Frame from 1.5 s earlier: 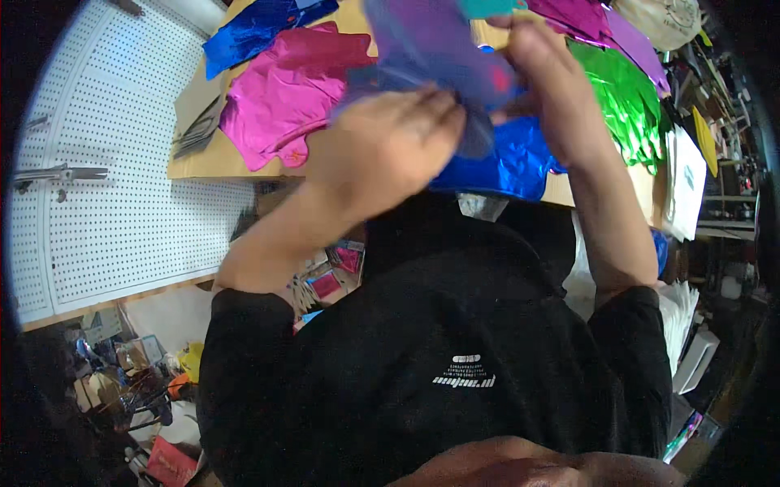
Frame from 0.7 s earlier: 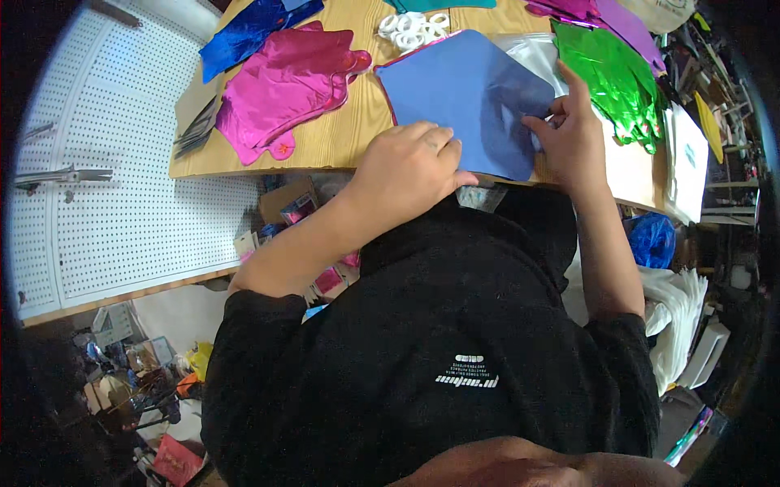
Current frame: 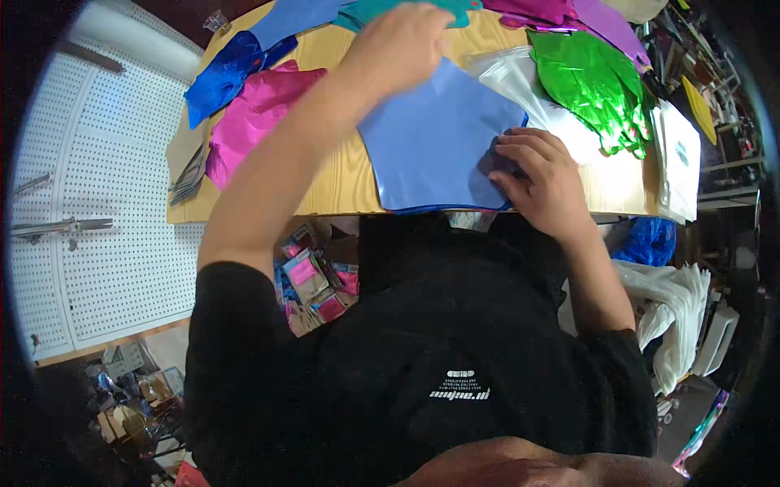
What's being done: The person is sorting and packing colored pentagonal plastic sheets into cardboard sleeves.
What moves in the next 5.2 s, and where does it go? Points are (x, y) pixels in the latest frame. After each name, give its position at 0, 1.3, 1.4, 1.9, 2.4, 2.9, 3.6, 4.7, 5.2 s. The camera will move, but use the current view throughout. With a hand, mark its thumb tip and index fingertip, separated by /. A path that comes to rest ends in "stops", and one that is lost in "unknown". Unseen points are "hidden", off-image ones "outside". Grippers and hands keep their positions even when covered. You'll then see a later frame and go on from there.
teal pentagonal sheet: (380, 10) (419, 14) (418, 14) (417, 18) (414, 14) (375, 4) outside (440, 123) (446, 144)
left hand: (444, 43)/(438, 21) (426, 8)/(417, 7) (425, 8)/(416, 6) (427, 4)/(418, 1) (414, 0)/outside outside outside (442, 205)/(433, 182) (483, 51)/(482, 28)
right hand: (501, 177)/(504, 149) (454, 30)/(464, 2) (451, 26)/outside (448, 34)/(456, 3) (441, 28)/(445, 12) (444, 32)/(441, 16) (448, 33)/(441, 14) (511, 137)/(527, 88) (534, 132)/(552, 110)

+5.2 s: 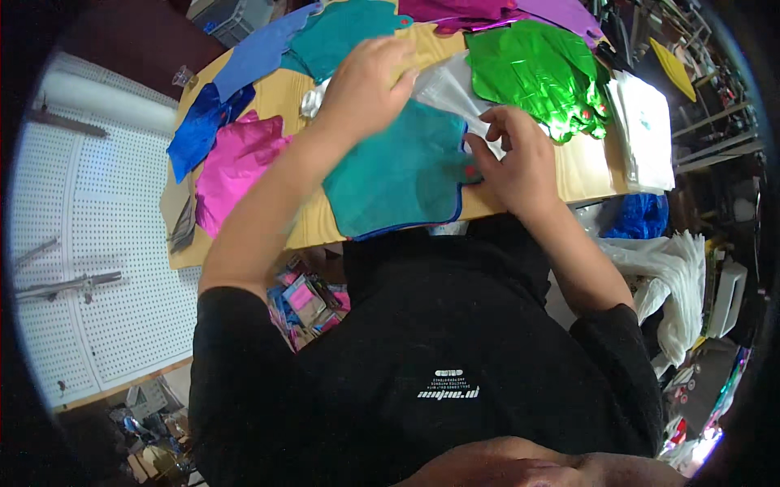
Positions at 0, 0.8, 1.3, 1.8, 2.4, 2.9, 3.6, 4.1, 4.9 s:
magenta foil pentagonal sheet: (457, 10) (457, 10) (470, 4) (473, 6) (469, 8) outside (426, 60) (408, 140) (388, 154)
left hand: (413, 72)/(410, 50) (469, 10)/(470, 7) (470, 8)/(460, 1) (473, 7)/(466, 5) outside outside outside (420, 197)/(425, 178) (410, 233)/(387, 196)
right hand: (474, 140)/(487, 116) (503, 65)/(515, 51) (482, 28)/(485, 6) (484, 27)/(487, 1) (484, 21)/(490, 4) (479, 21)/(493, 10) outside (452, 127)/(456, 83) (453, 154)/(466, 100)

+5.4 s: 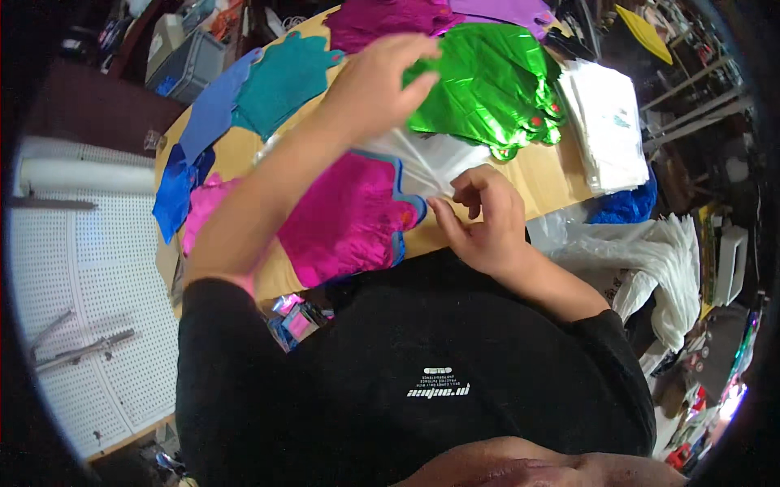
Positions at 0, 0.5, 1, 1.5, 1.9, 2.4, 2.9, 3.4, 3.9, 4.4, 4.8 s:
purple pentagonal sheet: (502, 11) (509, 9) (513, 14) (503, 10) (499, 12) (489, 8) outside outside (344, 152) (325, 205) (324, 209)
left hand: (427, 75)/(434, 52) (488, 15)/(489, 15) (497, 8)/(492, 8) (493, 2)/(488, 2) (490, 1)/outside outside outside outside (349, 209)/(356, 194) (319, 263)/(321, 249) (333, 260)/(311, 239)
right hand: (434, 199)/(457, 184) (537, 159)/(567, 149) (560, 28)/(577, 31) (531, 35)/(535, 30) (513, 18)/(511, 6) (527, 38)/(535, 31) (512, 24)/(513, 9) (515, 21)/(522, 10) (383, 143)/(390, 105) (392, 184)/(396, 131) (389, 194)/(390, 153)

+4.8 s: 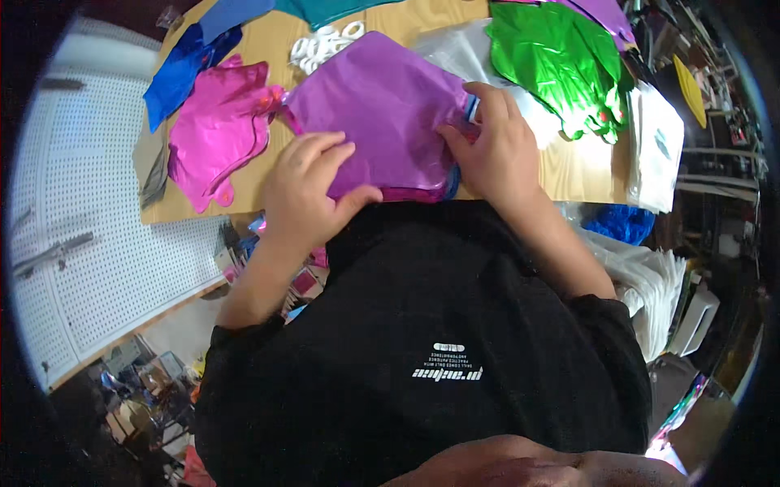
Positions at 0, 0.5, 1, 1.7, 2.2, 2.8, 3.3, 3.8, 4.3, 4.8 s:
purple pentagonal sheet: (380, 116) (420, 139) stops
green foil pentagonal sheet: (558, 63) (558, 63) (584, 76) (578, 73) (577, 72) (578, 73) (525, 76) (447, 89) (360, 115) (384, 119)
left hand: (371, 178)/(352, 147) (538, 93)/(546, 78) (550, 83)/(546, 69) (557, 69)/(541, 60) (554, 62)/(541, 56) (557, 59)/(550, 51) outside outside (358, 177)/(368, 160) (399, 202)/(390, 164)
right hand: (452, 126)/(473, 84) (538, 145)/(566, 134) (569, 136)/(589, 121) (561, 120)/(585, 89) (566, 115)/(593, 95) (559, 124)/(574, 100) (556, 125)/(573, 100) (565, 124)/(580, 102) (467, 184)/(468, 153) (495, 159)/(505, 143)

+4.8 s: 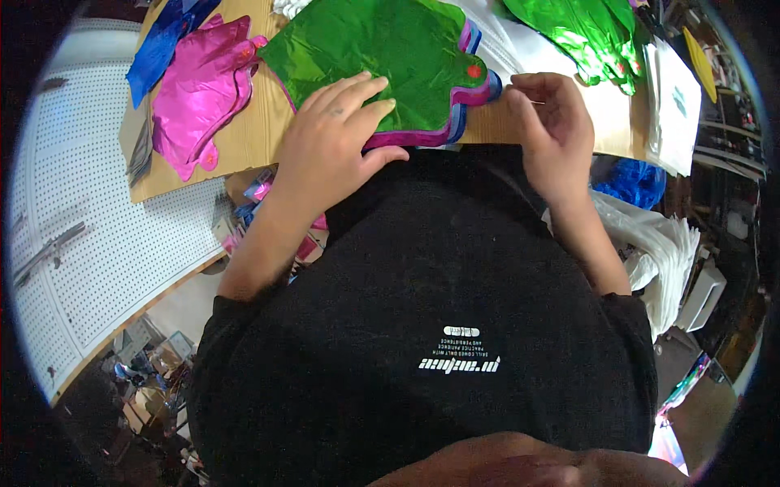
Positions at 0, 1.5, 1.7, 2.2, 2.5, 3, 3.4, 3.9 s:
green foil pentagonal sheet: (378, 58) (372, 68) (387, 70) (400, 97) stops
dark blue foil pentagonal sheet: hidden (457, 115) (490, 115) (510, 143) (504, 145) hidden hidden hidden
left hand: (400, 148)/(386, 106) (396, 146)/(379, 96) (318, 80)/(269, 30) (334, 96)/(326, 49) (313, 117)/(314, 52) (303, 125)/(313, 79) (297, 121)/(300, 96) (294, 123)/(296, 108)
right hand: (506, 98)/(516, 82) (452, 47)/(462, 7) (478, 50)/outside (508, 86)/(512, 62) (513, 107)/(514, 69) (526, 121)/(517, 83) (525, 113)/(514, 77) (519, 112)/(507, 77)

